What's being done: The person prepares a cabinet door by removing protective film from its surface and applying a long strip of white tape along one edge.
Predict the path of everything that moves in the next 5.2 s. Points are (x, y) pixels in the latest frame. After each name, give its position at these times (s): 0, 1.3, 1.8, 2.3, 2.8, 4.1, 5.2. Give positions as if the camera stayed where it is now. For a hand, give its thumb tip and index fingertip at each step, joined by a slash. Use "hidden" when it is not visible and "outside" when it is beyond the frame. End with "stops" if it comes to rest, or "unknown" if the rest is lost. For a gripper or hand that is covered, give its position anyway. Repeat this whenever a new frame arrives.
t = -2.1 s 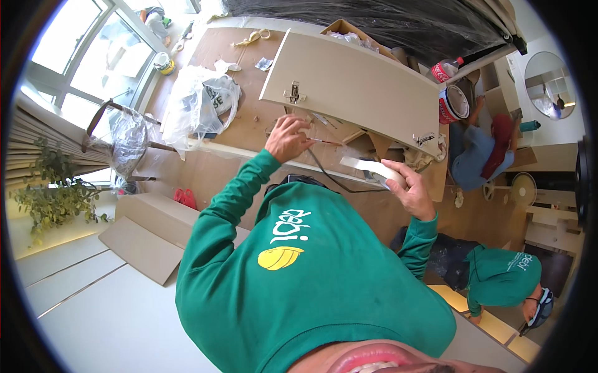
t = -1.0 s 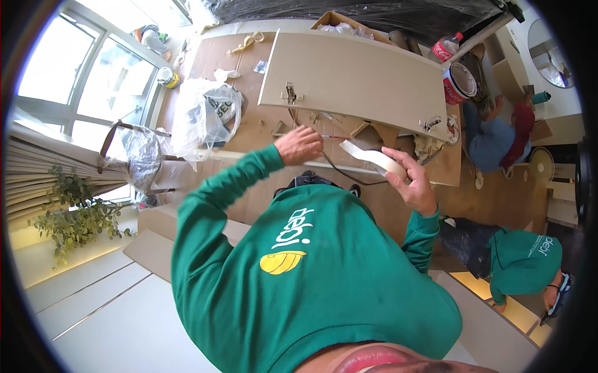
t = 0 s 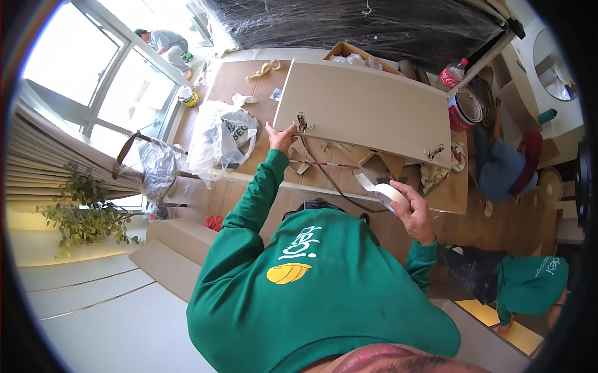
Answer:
roll of white masking tape: (392, 198) (433, 253) (405, 265) (387, 277) (451, 223) (392, 206) (402, 192)
left hand: (295, 128)/(269, 122) (305, 205)/(300, 203) (319, 223)/(313, 220) (310, 238)/(305, 236) (303, 254)/(302, 253) (373, 179)/(385, 189) (388, 183)/(398, 187)
right hand: (393, 203)/(392, 183) (426, 255)/(439, 243) (395, 266)/(395, 263) (381, 270)/(381, 270) (435, 226)/(443, 217) (390, 219)/(397, 195) (410, 211)/(412, 184)

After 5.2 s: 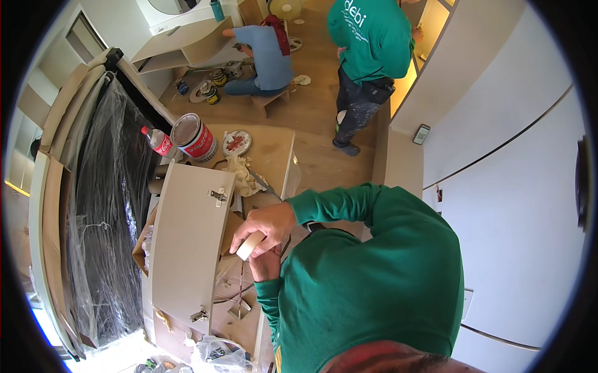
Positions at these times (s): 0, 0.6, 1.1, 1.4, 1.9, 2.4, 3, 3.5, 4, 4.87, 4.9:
roll of white masking tape: (250, 245) (260, 240) (259, 236) (230, 266) (211, 278) stops
left hand: (247, 251)/(254, 232) (255, 251)/(252, 243) (218, 287)/(220, 288) (206, 325)/(210, 326) (204, 331)/(203, 331) (204, 324)/(194, 331) (205, 325)/(197, 331) (204, 325)/(196, 332) stops
right hand: (260, 256)/(235, 251) (267, 252)/(242, 244) (264, 246)/(244, 240) (239, 264)/(223, 269) (215, 277)/(212, 286) (212, 277)/(214, 274) stops

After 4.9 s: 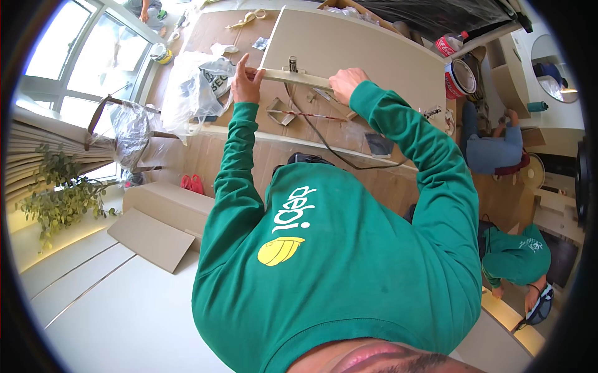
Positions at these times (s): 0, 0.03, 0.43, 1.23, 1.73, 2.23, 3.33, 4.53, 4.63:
roll of white masking tape: (334, 85) (334, 85) (333, 85) (332, 85) (333, 86) (331, 87) (437, 121) (446, 130) (445, 129)
left hand: (263, 72)/(248, 55) (263, 72)/(248, 55) (263, 72)/(247, 56) (313, 104)/(314, 86) (272, 91)/(267, 71) (324, 106)/(327, 85) (311, 109)/(324, 84) (314, 109)/(324, 81) (317, 108)/(324, 80)
right hand: (338, 87)/(339, 89) (338, 87)/(339, 89) (338, 87)/(339, 89) (338, 89)/(340, 90) (337, 88)/(339, 91) (337, 90)/(338, 90) (432, 119)/(432, 111) (441, 126)/(447, 127) (441, 125)/(447, 126)

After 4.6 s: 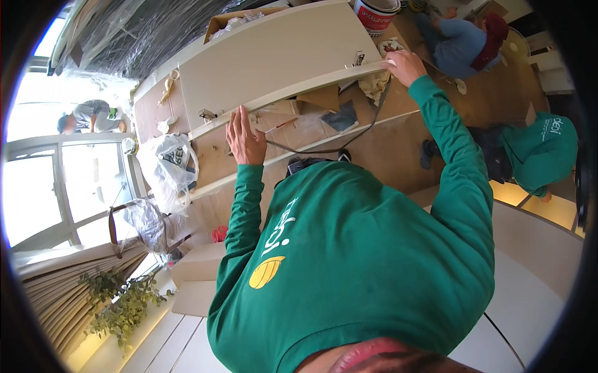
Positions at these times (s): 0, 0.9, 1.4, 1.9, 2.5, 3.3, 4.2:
roll of white masking tape: (391, 64) (392, 63) (403, 61) (408, 60) (397, 61) stops
left hand: (256, 131)/(243, 106) (268, 130)/(265, 99) (263, 131)/(249, 103) (264, 133)/(258, 101) (267, 132)/(260, 98) (272, 131)/(266, 95) (299, 86)/(265, 65)
right hand: (384, 64)/(391, 60) (386, 61)/(394, 61) (394, 58)/(400, 57) (399, 58)/(405, 56) (389, 59)/(396, 58) stops

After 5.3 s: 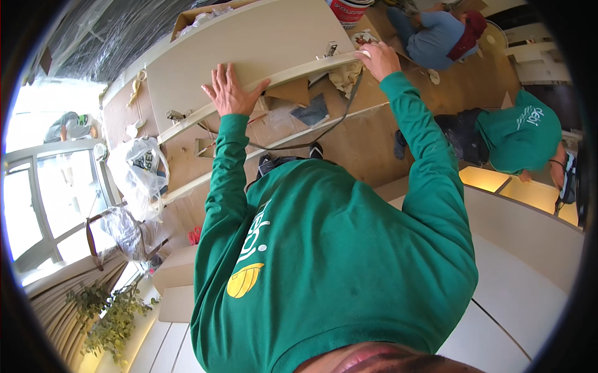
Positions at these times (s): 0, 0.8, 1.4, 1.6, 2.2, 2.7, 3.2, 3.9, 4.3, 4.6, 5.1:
left hand: (267, 83)/(230, 62) (266, 83)/(227, 62) (284, 82)/(269, 60) (320, 83)/(319, 63) (319, 85)/(324, 64) (318, 87)/(324, 63) (337, 90)/(343, 64) (340, 82)/(346, 56) (339, 81)/(346, 56) stops

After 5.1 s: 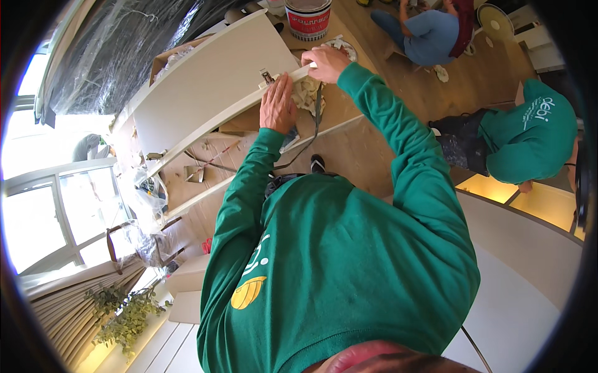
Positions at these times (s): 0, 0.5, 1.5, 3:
roll of white masking tape: (312, 65) (315, 67) (308, 71) (350, 104)
left hand: (290, 102)/(290, 76) (291, 102)/(291, 77) (295, 79)/(298, 68) (153, 176)/(149, 171)
right hand: (309, 70)/(309, 65) (311, 71)/(311, 67) (303, 73)/(304, 67) (348, 149)/(356, 138)

